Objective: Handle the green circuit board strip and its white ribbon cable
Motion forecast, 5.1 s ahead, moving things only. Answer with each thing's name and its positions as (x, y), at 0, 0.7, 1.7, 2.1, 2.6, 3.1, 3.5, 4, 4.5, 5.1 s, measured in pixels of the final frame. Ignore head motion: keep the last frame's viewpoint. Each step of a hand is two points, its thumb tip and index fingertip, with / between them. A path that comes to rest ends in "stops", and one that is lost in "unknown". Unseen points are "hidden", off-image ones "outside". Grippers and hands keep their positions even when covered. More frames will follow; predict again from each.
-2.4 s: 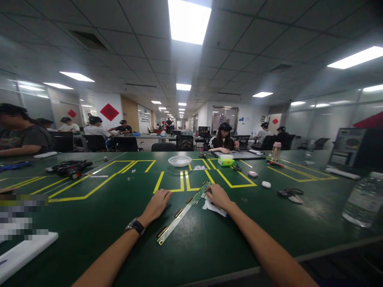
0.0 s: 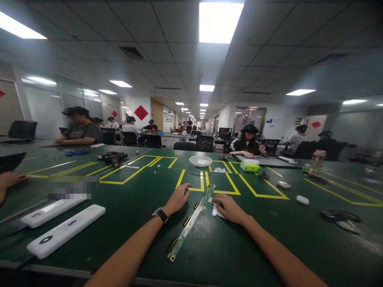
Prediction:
green circuit board strip: (197, 214) (198, 212) (192, 221) (191, 220) (191, 221) (194, 214) (197, 211) (193, 220) stops
white ribbon cable: (217, 211) (219, 211) (212, 217) (211, 217) (212, 216) (214, 211) (216, 209) (217, 209) (217, 218) (217, 220)
left hand: (189, 191)/(192, 187) (189, 192)/(192, 189) (190, 195)/(193, 193) (190, 194)/(193, 193) (191, 194)/(193, 192) (193, 193)/(194, 194) (191, 191)/(192, 192) (191, 191)/(192, 192) (202, 210)/(202, 199) (203, 212)/(202, 198)
right hand: (218, 205)/(212, 203) (219, 204)/(213, 202) (212, 210)/(205, 207) (212, 209)/(205, 207) (212, 209)/(205, 207) (214, 207)/(208, 204) (216, 204)/(210, 202) (217, 204)/(211, 201) (212, 209)/(210, 208) (213, 208)/(213, 205)

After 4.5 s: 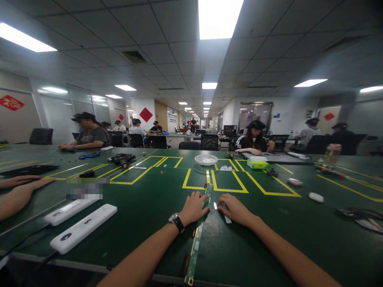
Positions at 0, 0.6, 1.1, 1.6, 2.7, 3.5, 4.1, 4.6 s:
white ribbon cable: (225, 217) (225, 219) (224, 225) (225, 222) (224, 221) (230, 222) stops
left hand: (209, 209)/(209, 198) (210, 211)/(209, 197) (209, 193)/(211, 193) (212, 195)/(212, 196) (212, 195)/(212, 197) (214, 202)/(216, 200) (213, 200)/(210, 196) (215, 201)/(219, 198)
right hand: (220, 208)/(218, 206) (221, 207)/(220, 203) (215, 202)/(217, 209) (217, 198)/(219, 205) stops

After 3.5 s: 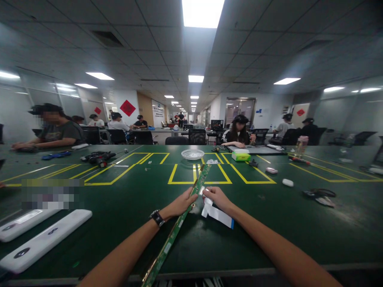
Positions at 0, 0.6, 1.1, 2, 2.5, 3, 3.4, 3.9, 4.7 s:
green circuit board strip: (184, 214) (184, 211) (189, 212) (194, 202) (195, 203) (188, 210) (185, 215) stops
white ribbon cable: (214, 212) (214, 212) (215, 212) (218, 204) (218, 203) (211, 207) (206, 211) stops
left hand: (199, 195)/(201, 193) (198, 193)/(196, 190) (199, 194)/(203, 191) (182, 183)/(183, 182) (181, 182)/(182, 184) (182, 185)/(184, 185) (184, 189)/(186, 188) stops
right hand: (202, 192)/(204, 199) (202, 190)/(203, 197) (202, 191)/(205, 198) (214, 193)/(211, 194) (214, 193)/(210, 193) (208, 198)/(203, 197) (204, 202)/(198, 201) (204, 202)/(198, 201) (205, 200)/(199, 199)

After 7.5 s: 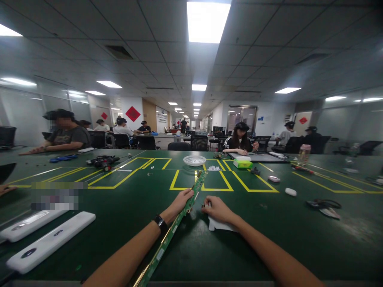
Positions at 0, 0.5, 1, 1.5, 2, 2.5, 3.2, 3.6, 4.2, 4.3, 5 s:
green circuit board strip: (180, 218) (179, 220) (180, 222) (180, 221) (180, 221) (184, 224) (189, 222) (194, 214) (194, 215) (199, 208) (192, 213)
white ribbon cable: (217, 224) (207, 227) (205, 229) (206, 229) (208, 229) (214, 230) (218, 219) (220, 214) (220, 212) (224, 209) (217, 213)
left hand: (196, 190)/(193, 195) (197, 191)/(197, 196) (198, 193)/(199, 196) (198, 193)/(199, 197) (199, 194)/(202, 196) (201, 200)/(205, 200) (190, 193)/(190, 190) (188, 191)/(188, 189) (183, 187)/(185, 187) (183, 188)/(186, 188) (189, 195)/(191, 194)
right hand: (203, 209)/(205, 207) (201, 199)/(202, 207) (199, 201)/(202, 209) (199, 201)/(201, 210) (200, 201)/(201, 209) (201, 203)/(204, 212) (207, 198)/(210, 203) (213, 201)/(212, 202) (212, 200)/(210, 202) (216, 197)/(215, 199) (210, 200)/(209, 202)

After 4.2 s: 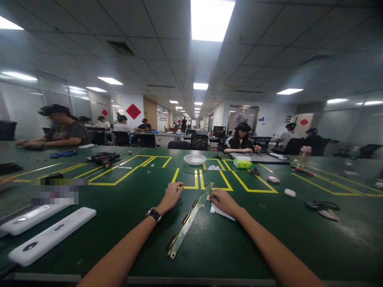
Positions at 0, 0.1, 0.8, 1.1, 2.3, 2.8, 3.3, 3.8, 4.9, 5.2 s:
green circuit board strip: (194, 214) (199, 207) (191, 212) (190, 212) (189, 215) (176, 225) (176, 226) (173, 223) (177, 228) (177, 228)
white ribbon cable: (220, 211) (223, 208) (217, 212) (216, 213) (216, 212) (203, 225) (214, 216) (205, 225) (203, 241) (202, 240)
left hand: (183, 186)/(185, 186) (184, 187)/(186, 187) (189, 194)/(191, 192) (188, 193)/(190, 191) (185, 191)/(187, 189) (185, 191)/(187, 190) (194, 207)/(192, 195) (189, 197)/(189, 191) (194, 190)/(194, 193) (194, 190)/(194, 193)
right hand: (212, 200)/(210, 201) (216, 196)/(215, 199) (210, 199)/(208, 201) (209, 200)/(207, 202) (209, 200)/(206, 202) (197, 213)/(191, 214) (208, 204)/(207, 201) (204, 205)/(205, 204) (193, 212)/(196, 218) (193, 211)/(196, 218)

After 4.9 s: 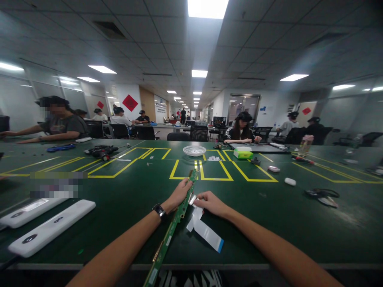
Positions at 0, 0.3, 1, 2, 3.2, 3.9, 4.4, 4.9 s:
green circuit board strip: (178, 217) (177, 217) (178, 217) (177, 219) (195, 203) (199, 197) (201, 187) (202, 184)
white ribbon cable: (203, 229) (203, 228) (203, 227) (207, 226) (220, 199) (221, 197) (218, 190) (217, 188)
left hand: (194, 181)/(194, 183) (194, 181)/(194, 183) (194, 181)/(194, 184) (196, 183)/(197, 185) (182, 177)/(184, 176) stops
right hand: (193, 202)/(196, 207) (193, 201)/(196, 207) (193, 202)/(197, 208) (194, 202)/(198, 208) (214, 182)/(216, 187) (217, 185)/(215, 185) (219, 185)/(217, 185) (220, 185)/(217, 182)

